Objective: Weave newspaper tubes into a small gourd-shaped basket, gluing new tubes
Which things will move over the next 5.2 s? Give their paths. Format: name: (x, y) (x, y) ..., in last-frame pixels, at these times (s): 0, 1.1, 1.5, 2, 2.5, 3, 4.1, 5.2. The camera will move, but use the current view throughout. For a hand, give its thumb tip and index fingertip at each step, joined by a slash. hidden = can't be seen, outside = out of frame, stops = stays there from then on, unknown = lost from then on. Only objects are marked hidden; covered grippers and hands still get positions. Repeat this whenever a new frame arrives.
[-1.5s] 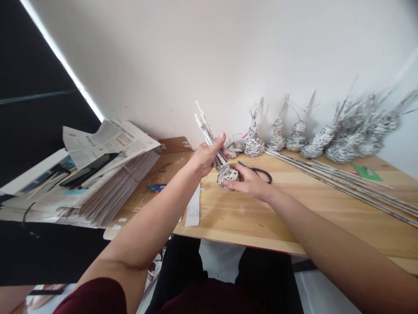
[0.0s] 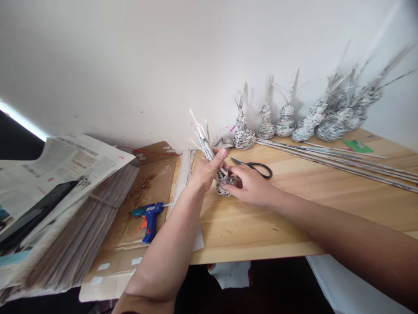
woven newspaper gourd basket with upright spokes: (223, 176) (223, 180) (222, 182) (220, 183) (212, 180) (213, 177) stops
left hand: (229, 149)/(224, 155) (225, 149)/(221, 160) (229, 153)/(223, 155) (221, 145)/(219, 152) (209, 136)/(213, 150) (212, 140)/(214, 146) (225, 153)/(225, 148) (219, 145)/(219, 146)
right hand: (223, 186)/(227, 181) (224, 182)/(226, 182) (225, 183)/(229, 182) (224, 182)/(220, 172) (230, 164)/(233, 168) (234, 163)/(233, 169) (232, 166)/(235, 171) (232, 167)/(234, 171)

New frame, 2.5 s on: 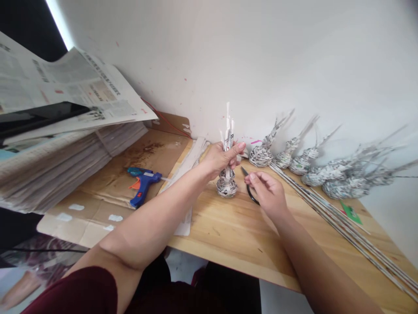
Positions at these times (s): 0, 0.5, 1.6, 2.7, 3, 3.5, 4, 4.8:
left hand: (250, 139)/(241, 153) (245, 144)/(242, 150) (254, 162)/(250, 156) (253, 152)/(247, 153) (249, 146)/(242, 151) (254, 147)/(248, 153) (251, 146)/(239, 158) (245, 142)/(243, 151)
right hand: (248, 174)/(245, 178) (250, 174)/(243, 179) (248, 176)/(245, 182) (248, 177)/(245, 181) (247, 177)/(243, 181) (248, 176)/(241, 179) (248, 177)/(242, 181) (294, 189)/(293, 191)

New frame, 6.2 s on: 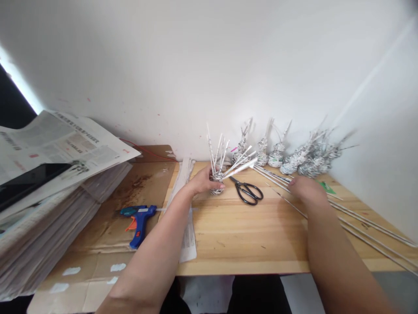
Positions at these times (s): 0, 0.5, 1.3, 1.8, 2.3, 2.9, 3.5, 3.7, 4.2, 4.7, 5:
woven newspaper gourd basket with upright spokes: (217, 180) (225, 180) (226, 177) (228, 176) (228, 176) (231, 175) (230, 173) (231, 174) (232, 175) (234, 177) (235, 179)
short thin paper strip: hidden hidden hidden hidden (241, 181) (247, 181) (246, 175) (247, 175) (245, 177) (244, 175) (243, 174)
left hand: (226, 189)/(222, 175) (234, 181)/(230, 172) (234, 180)/(229, 173) (238, 174)/(232, 171) (239, 176)/(228, 171) (242, 181)/(226, 172) (240, 178)/(226, 173) (239, 178)/(226, 173) (239, 179)/(228, 173) (240, 170)/(232, 174) (240, 170)/(230, 175)
right hand: (293, 185)/(291, 187) (290, 180)/(287, 178) (275, 188)/(275, 190) (270, 181)/(266, 180) (249, 180)/(244, 181) (249, 179)/(249, 181) (249, 180)/(250, 181) (249, 181)/(250, 181) (249, 182)/(248, 181) (249, 176)/(248, 177) (250, 177)/(248, 178)

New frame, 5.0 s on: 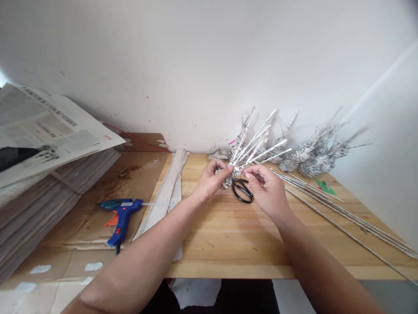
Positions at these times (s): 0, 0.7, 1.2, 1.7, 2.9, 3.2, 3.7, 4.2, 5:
woven newspaper gourd basket with upright spokes: (229, 175) (230, 178) (231, 181) (232, 178) (230, 179) (230, 181) (229, 181) (227, 181) (226, 184)

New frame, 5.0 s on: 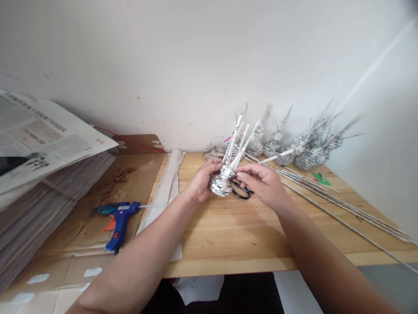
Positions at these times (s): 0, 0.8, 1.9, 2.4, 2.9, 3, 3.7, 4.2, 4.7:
woven newspaper gourd basket with upright spokes: (222, 181) (224, 185) (227, 184) (230, 178) (228, 178) (228, 182) (230, 189) stops
left hand: (225, 166)/(223, 165) (228, 169)/(221, 165) (226, 170)/(224, 167) (237, 175)/(227, 157) (237, 178)/(225, 155) (239, 181)/(227, 157) (231, 171)/(229, 169) (230, 174)/(227, 171) (230, 174)/(230, 171)
right hand: (236, 174)/(235, 173) (236, 176)/(234, 174) (235, 176)/(234, 174) (237, 173)/(237, 172) (235, 175)/(237, 175) (234, 177)/(236, 176) (241, 179)/(239, 178) (237, 184)/(237, 183) (245, 179)/(247, 181)

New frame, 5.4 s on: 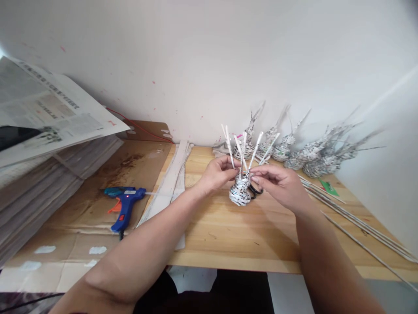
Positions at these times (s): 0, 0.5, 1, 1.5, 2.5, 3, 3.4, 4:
left hand: (241, 173)/(240, 166) (242, 172)/(241, 167) (244, 172)/(238, 167) (243, 172)/(238, 170) (250, 170)/(238, 171) stops
right hand: (252, 178)/(249, 172) (249, 180)/(245, 177) (242, 181)/(246, 177) (244, 180)/(241, 172) (247, 180)/(245, 179) (245, 180)/(243, 178) (243, 180)/(244, 179) (241, 180)/(241, 179)

